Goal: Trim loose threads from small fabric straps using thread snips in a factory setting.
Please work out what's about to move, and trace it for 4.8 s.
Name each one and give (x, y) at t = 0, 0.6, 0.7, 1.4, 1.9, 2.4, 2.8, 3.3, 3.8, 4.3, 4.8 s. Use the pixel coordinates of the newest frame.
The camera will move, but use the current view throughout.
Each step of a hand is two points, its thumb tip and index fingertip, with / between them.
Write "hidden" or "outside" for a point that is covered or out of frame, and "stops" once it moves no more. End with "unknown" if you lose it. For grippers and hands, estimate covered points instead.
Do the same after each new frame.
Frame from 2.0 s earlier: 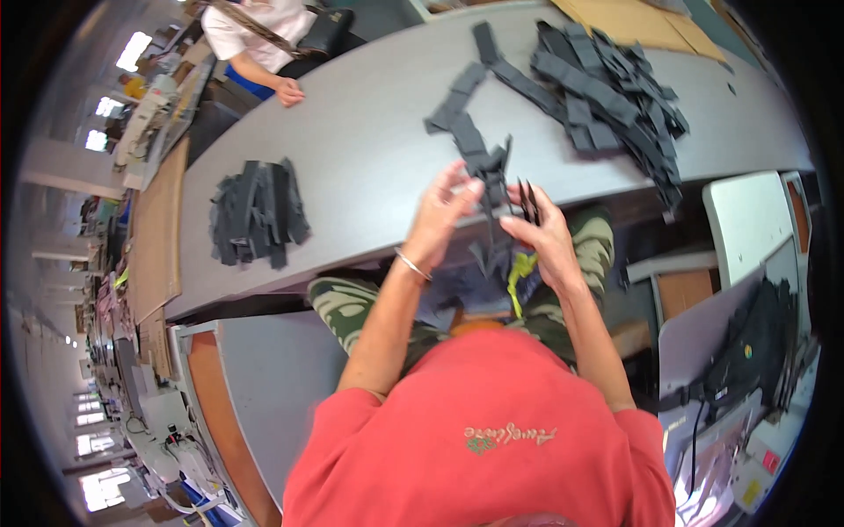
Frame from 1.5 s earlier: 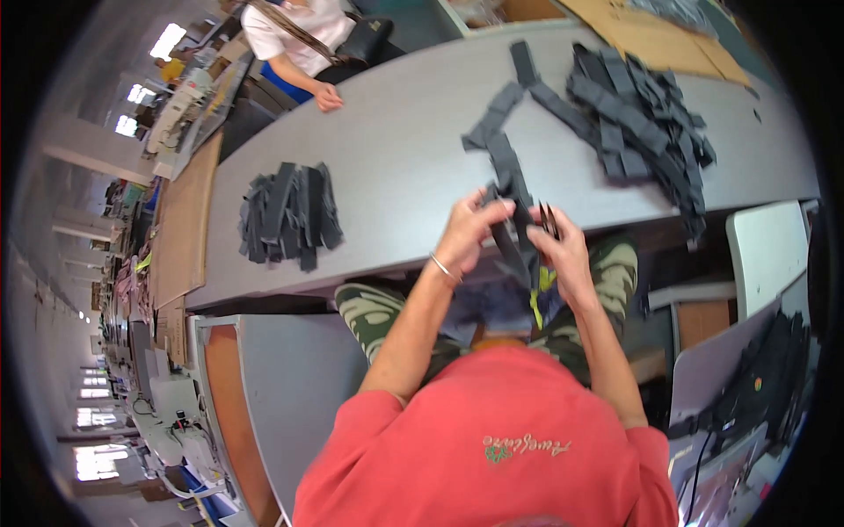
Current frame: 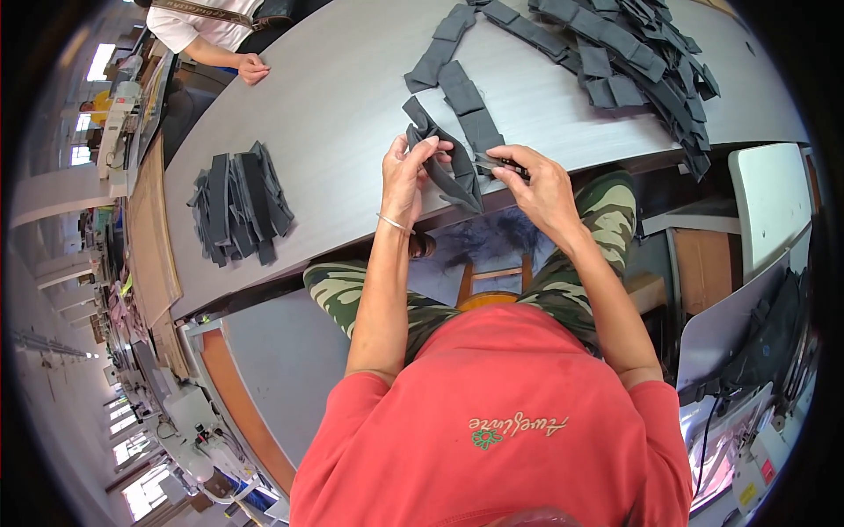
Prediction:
black thread snips with yellow-green cord: (508, 166) (497, 192) (505, 191) (518, 172) (503, 170) (524, 152) (527, 165) (521, 180) hidden hidden hidden
folded dark grey fabric strap bunch: (446, 161) (443, 170) (445, 169) (446, 188) (478, 189) (499, 188) (500, 189) (502, 196) (509, 169) (521, 176) (527, 188)
left hand: (430, 137)/(429, 135) (433, 151)/(438, 141) (432, 157)/(438, 143) (420, 153)/(437, 149) (461, 169)/(467, 173) (475, 164)/(476, 142) (486, 180)/(481, 155) (493, 189)/(469, 181) (476, 176)/(483, 181) (485, 184)/(481, 191) (487, 192)/(473, 195)
right hand: (497, 173)/(493, 155) (486, 202)/(475, 192) (483, 200)/(479, 196) (483, 188)/(489, 161) (505, 180)/(484, 152) (518, 179)/(495, 166) (525, 182)/(506, 175) (505, 181)/(503, 176) (507, 188)/(505, 169) (509, 202)/(513, 191) (506, 199)/(512, 189)

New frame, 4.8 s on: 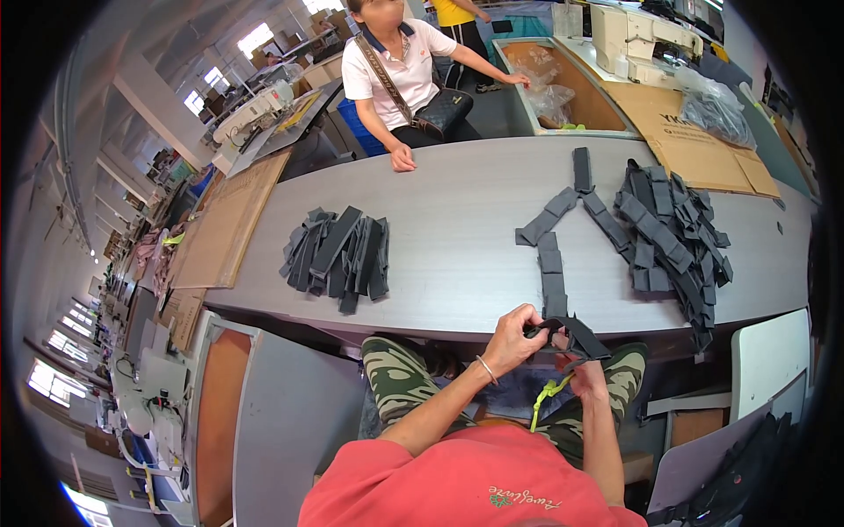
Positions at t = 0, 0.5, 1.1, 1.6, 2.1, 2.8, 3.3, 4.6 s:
black thread snips with yellow-green cord: hidden (569, 331) (582, 328) (570, 337) (562, 333) (554, 335) (562, 330) (540, 335)
folded dark grey fabric strap bunch: (572, 336) (571, 355) (519, 302) (474, 298) (490, 323) (498, 340) (497, 339) (501, 347)
left hand: (545, 330)/(534, 330) (541, 342)/(534, 335) (525, 311)/(532, 304) (496, 302)/(510, 303) (519, 320)/(517, 309) (511, 307)/(507, 297) (507, 305)/(502, 296) (511, 312)/(509, 302)
right hand: (555, 340)/(561, 335) (556, 342)/(553, 340) (562, 331)/(555, 332) (545, 333)/(545, 322) (541, 333)/(544, 334) (533, 334)/(537, 333) (551, 333)/(553, 318) (542, 338)/(543, 332)

